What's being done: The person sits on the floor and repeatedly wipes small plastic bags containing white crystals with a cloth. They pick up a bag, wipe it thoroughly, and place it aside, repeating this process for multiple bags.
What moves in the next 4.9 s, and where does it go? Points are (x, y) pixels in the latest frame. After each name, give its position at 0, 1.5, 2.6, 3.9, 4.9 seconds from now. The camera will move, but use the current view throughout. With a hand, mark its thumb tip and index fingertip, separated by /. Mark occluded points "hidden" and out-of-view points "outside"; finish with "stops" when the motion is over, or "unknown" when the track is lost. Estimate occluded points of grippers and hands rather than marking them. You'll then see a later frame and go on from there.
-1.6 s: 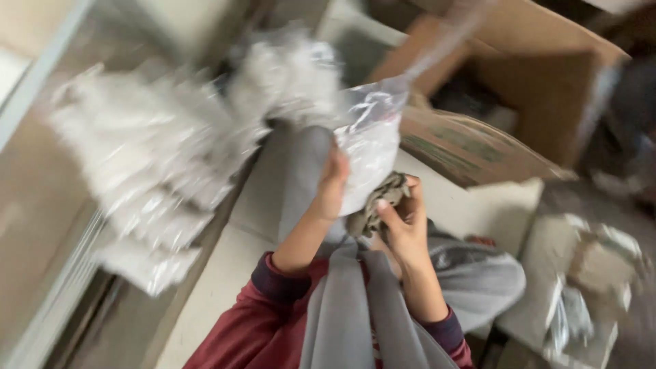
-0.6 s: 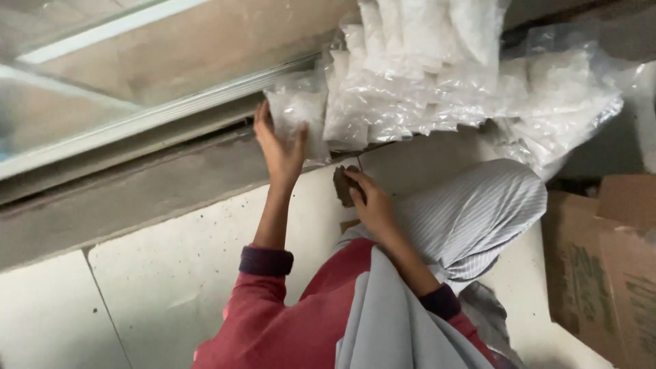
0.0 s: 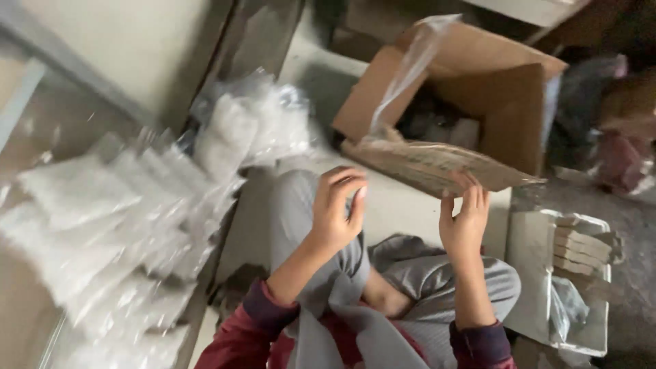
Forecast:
gray-brown wiping cloth: (236, 288) (236, 288) (236, 288) (463, 339) (426, 276)
plastic bag of white crystals: hidden (448, 130) (290, 283) (404, 287) (458, 261)
left hand: (361, 189)/(363, 181) (449, 157)/(450, 148) (252, 267)/(301, 244) (385, 262)/(422, 233) (440, 254)/(457, 229)
right hand: (446, 189)/(453, 180) (473, 138)/(472, 142) (337, 272)/(328, 265) (453, 354)/(503, 361) (424, 292)/(433, 288)

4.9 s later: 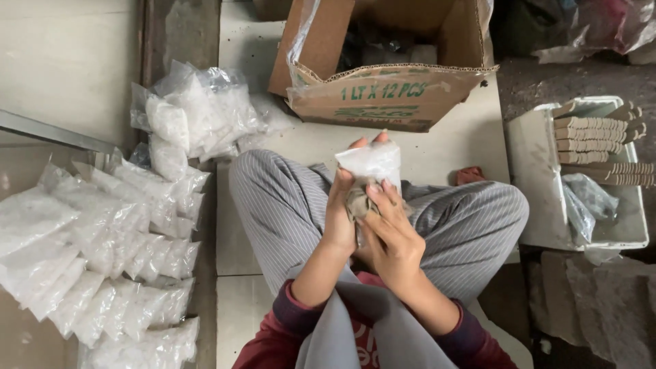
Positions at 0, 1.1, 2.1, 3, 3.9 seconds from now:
gray-brown wiping cloth: (365, 203) (394, 189) (386, 182) (415, 189) (397, 208)
plastic bag of white crystals: (370, 172) (382, 236) (371, 233) (372, 221) (353, 187)
left hand: (341, 171)/(365, 141) (381, 208)/(394, 199) (363, 200)/(369, 222) (361, 206)/(366, 212) (316, 169)/(335, 170)
right hand: (356, 217)/(358, 209) (406, 194)/(406, 193) (388, 198)/(394, 195) (399, 193)/(416, 191) (390, 210)/(395, 191)

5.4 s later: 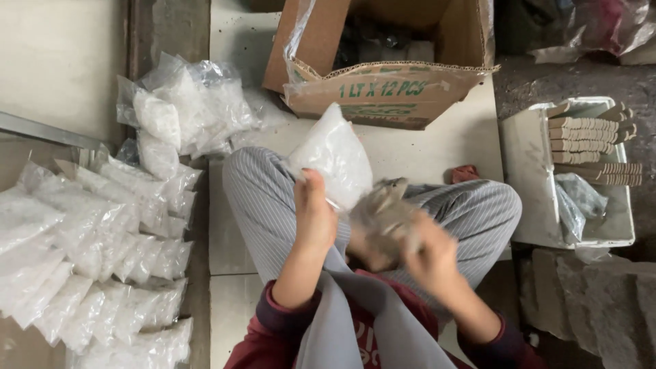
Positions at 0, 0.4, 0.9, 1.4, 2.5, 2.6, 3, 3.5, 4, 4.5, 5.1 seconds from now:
gray-brown wiping cloth: (383, 216) (367, 182) (374, 176) (438, 179) (397, 209) (399, 211) (424, 210) (402, 212) (387, 214) (387, 229) (412, 202)
plastic bag of white crystals: (333, 161) (350, 164) (328, 177) (331, 186) (325, 162) (324, 165) (310, 158) (319, 150) (371, 187) (374, 200) (354, 191)
left hand: (315, 150)/(318, 141) (349, 178)/(358, 175) (305, 187)/(311, 178) (272, 192)/(323, 143) (256, 150)/(275, 136) (256, 154)/(279, 148) (247, 162)/(279, 120) (264, 146)/(277, 139) (347, 170)/(335, 199) (369, 189)/(361, 207) (353, 182)/(342, 202)
right hand: (400, 232)/(398, 230) (350, 221)/(361, 209) (359, 199)/(379, 167) (469, 158)/(447, 140) (389, 180)/(385, 172) (391, 184)/(390, 173) (436, 184)/(429, 191) (381, 186)/(380, 188) (377, 187)/(377, 193) (384, 198)/(377, 208) (409, 202)/(418, 190)

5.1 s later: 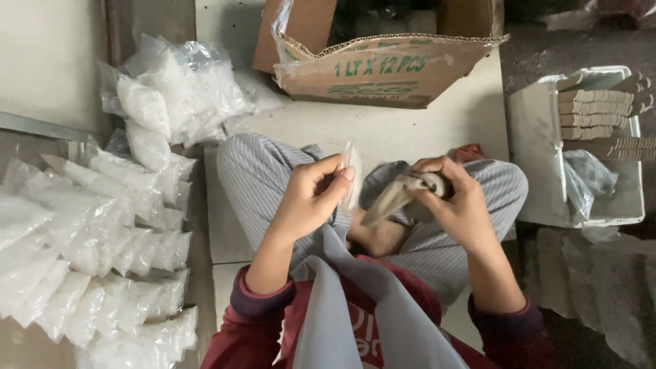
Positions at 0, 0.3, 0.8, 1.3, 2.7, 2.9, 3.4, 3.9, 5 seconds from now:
gray-brown wiping cloth: (412, 192) (451, 167) (343, 175) (377, 191) (391, 198) (399, 208) (399, 205) (404, 209) (398, 208)
plastic bag of white crystals: (350, 182) (357, 189) (355, 200) (353, 209) (352, 235) (359, 242) (357, 219) stops
left hand: (349, 173)/(338, 195) (361, 175)/(346, 195) (358, 182)/(345, 197) (359, 174)/(354, 198) (379, 191)/(358, 212) (385, 197)/(348, 221) (386, 176)/(351, 205) (397, 177)/(361, 200) (375, 170)/(356, 202)
right hand: (408, 191)/(418, 179) (470, 162)/(488, 150) (379, 214)/(372, 184) (397, 234)/(382, 199) (381, 208)/(382, 147) (388, 206)/(378, 163) (395, 194)/(391, 143) (399, 224)/(399, 160) (384, 228)/(383, 183)

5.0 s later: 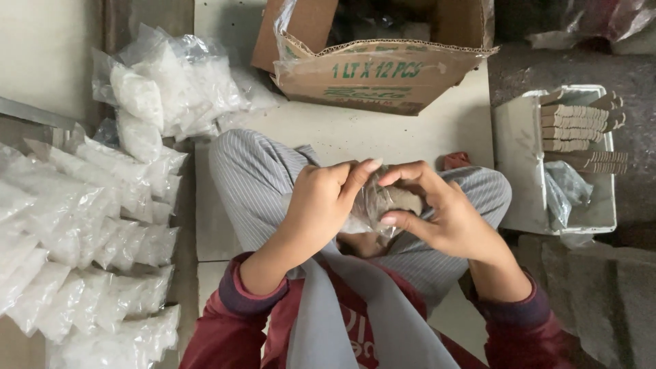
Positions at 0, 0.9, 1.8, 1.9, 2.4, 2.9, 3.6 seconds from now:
gray-brown wiping cloth: (396, 203) (388, 203) (381, 186) (381, 187) (385, 186) (390, 181) (384, 174)
left hand: (376, 164)/(354, 196) (375, 164)/(354, 193) (385, 183)/(365, 167) (385, 188)/(367, 168) (389, 214)/(370, 186) (392, 212)/(372, 181) (386, 204)/(362, 199)
right hand: (381, 222)/(382, 178) (374, 223)/(372, 175) (385, 206)/(383, 162) (379, 213)/(380, 159) (389, 207)/(379, 152) (381, 192)/(382, 149) (387, 182)/(380, 144)

